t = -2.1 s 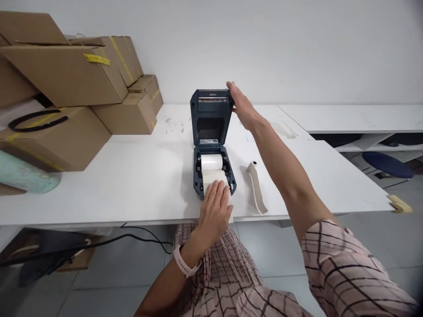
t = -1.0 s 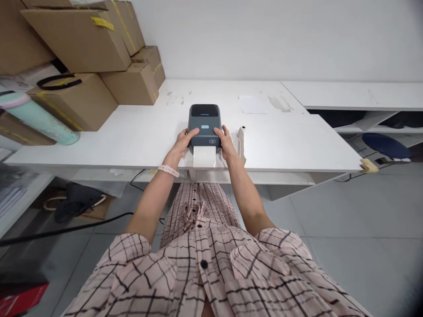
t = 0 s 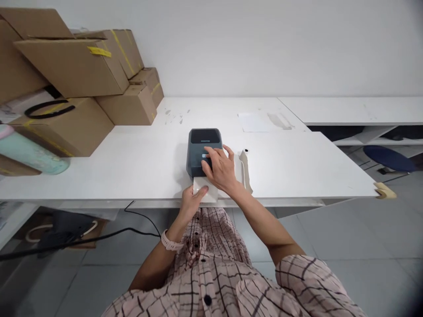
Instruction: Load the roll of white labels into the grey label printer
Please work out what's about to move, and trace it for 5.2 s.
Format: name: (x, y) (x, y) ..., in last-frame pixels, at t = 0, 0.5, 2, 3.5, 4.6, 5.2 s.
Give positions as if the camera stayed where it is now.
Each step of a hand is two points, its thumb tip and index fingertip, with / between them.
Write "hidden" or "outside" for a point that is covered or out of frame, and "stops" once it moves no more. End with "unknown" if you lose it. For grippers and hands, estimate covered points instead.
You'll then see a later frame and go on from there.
grey label printer: (205, 151) (207, 151) (204, 135) (205, 135) (200, 135) (198, 131)
small white paper roll: (244, 155) (244, 155) (244, 155) (244, 155) (204, 151) (201, 149)
left hand: (206, 185)/(203, 188) (196, 169)/(186, 157) (196, 152)/(191, 138) (193, 154)/(192, 145) stops
right hand: (204, 161)/(200, 150) (219, 174)/(224, 159) (209, 94)/(218, 73) (243, 139)/(243, 126) (202, 155)/(196, 151) (209, 170)/(200, 163)

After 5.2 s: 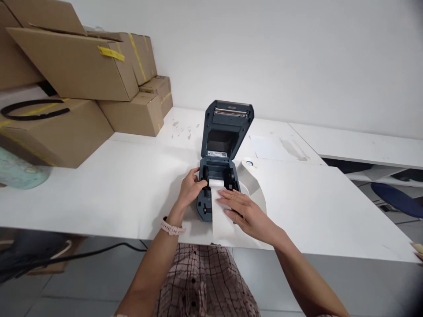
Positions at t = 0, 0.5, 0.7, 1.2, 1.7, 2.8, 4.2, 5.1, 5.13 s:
grey label printer: (220, 166) (222, 166) (222, 167) (222, 177) (222, 187) (222, 187) (222, 166) (220, 168) (219, 168)
small white paper roll: (217, 184) (218, 185) (218, 185) (218, 185) hidden hidden (217, 181) (274, 198) (272, 197)
left hand: (205, 182)/(202, 169) (208, 177)/(194, 164) (201, 171)/(193, 165) (189, 165)/(194, 162) (212, 193)/(200, 176) (222, 233)/(211, 248) (207, 183)/(202, 160) stops
right hand: (225, 212)/(213, 200) (222, 226)/(211, 212) (247, 174)/(241, 152) (265, 140)/(242, 137) (237, 193)/(241, 177) (223, 205)/(222, 185) (219, 173)/(212, 175) (276, 202)/(270, 194) (273, 202)/(267, 194)

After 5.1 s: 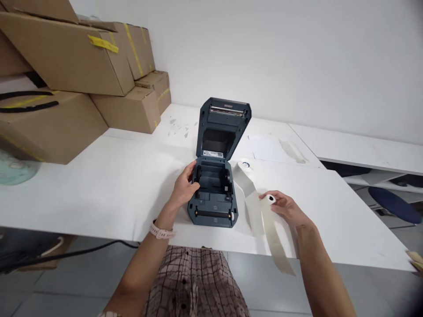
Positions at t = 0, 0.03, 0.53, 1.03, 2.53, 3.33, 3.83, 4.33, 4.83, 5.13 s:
grey label printer: (215, 169) (214, 169) (216, 169) (215, 169) (216, 165) (215, 188) stops
large white label roll: (244, 170) (244, 170) (245, 170) (235, 168) (213, 179) stops
left hand: (198, 185)/(197, 161) (198, 185)/(197, 161) (198, 185)/(193, 160) (199, 185)/(194, 160) (202, 183)/(197, 164) (184, 168)/(189, 161) (200, 194)/(190, 175) (204, 202)/(189, 177) (192, 226)/(188, 228) (215, 239)/(206, 271)
right hand: (271, 206)/(266, 197) (268, 205)/(263, 196) (249, 177)/(243, 158) (234, 180)/(227, 164) (221, 250)/(204, 215) (238, 190)/(229, 178) (230, 198)/(234, 180) (229, 202)/(241, 183) stops

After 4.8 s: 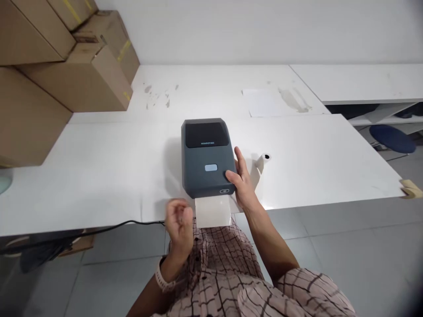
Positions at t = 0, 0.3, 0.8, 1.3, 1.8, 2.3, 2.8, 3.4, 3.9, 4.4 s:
grey label printer: (208, 158) (208, 159) (207, 158) (209, 161) (209, 159) (206, 137) stops
large white label roll: (205, 150) (205, 150) (205, 150) (205, 150) (205, 150) (205, 150) (203, 149) (248, 131) (239, 135) (239, 135)
small white paper roll: (264, 160) (264, 160) (264, 160) (264, 160) (264, 160) (264, 160) (264, 160) (264, 160) (264, 160) (247, 150)
left hand: (190, 201)/(187, 204) (213, 211)/(209, 238) (179, 197)/(185, 200) (189, 196)/(178, 173) (176, 188)/(175, 161) (195, 156)/(184, 131) (188, 156)/(186, 140) stops
right hand: (227, 169)/(236, 147) (226, 169)/(236, 146) (205, 183)/(194, 165) (231, 191)/(241, 164) (237, 183)/(246, 152) (219, 71)/(239, 22) (199, 159)/(188, 131) (246, 136)/(248, 97) (269, 147)/(266, 126) (259, 165)/(240, 146)

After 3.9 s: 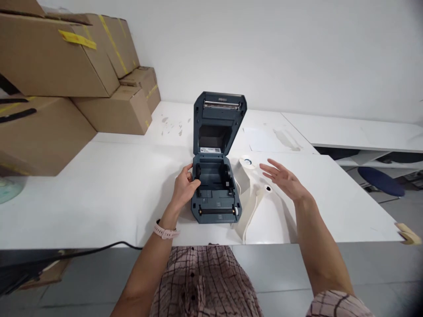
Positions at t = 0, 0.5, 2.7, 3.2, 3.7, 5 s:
grey label printer: (215, 164) (215, 163) (215, 162) (219, 183) stops
small white paper roll: (266, 190) (254, 181) (213, 182) stops
right hand: (269, 179)/(266, 160) (263, 195)/(247, 177) (252, 109)/(241, 94) (249, 229)/(233, 164) (229, 203)/(240, 182) (207, 222)/(207, 197)

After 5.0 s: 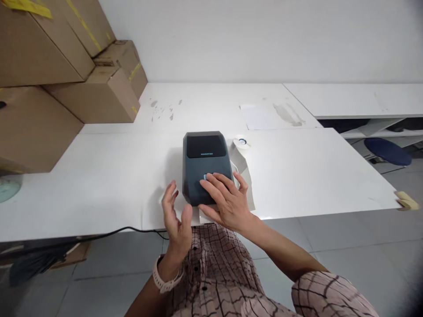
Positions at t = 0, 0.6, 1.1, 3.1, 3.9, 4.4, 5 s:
grey label printer: (207, 167) (209, 162) (208, 148) (207, 147) (206, 145) (206, 144) (207, 148)
large white label roll: (241, 147) (241, 147) hidden (238, 136) (204, 160) stops
left hand: (186, 204)/(175, 187) (175, 164)/(174, 146) (194, 165)/(186, 144) (187, 165)/(183, 145) (188, 166)/(182, 145) (192, 168)/(182, 150) (200, 194)/(175, 171)
right hand: (199, 206)/(197, 181) (241, 165)/(245, 130) (203, 134)/(196, 116) (223, 149)/(217, 135) (200, 217)/(188, 189) (199, 224)/(189, 193) (236, 53)/(214, 60)

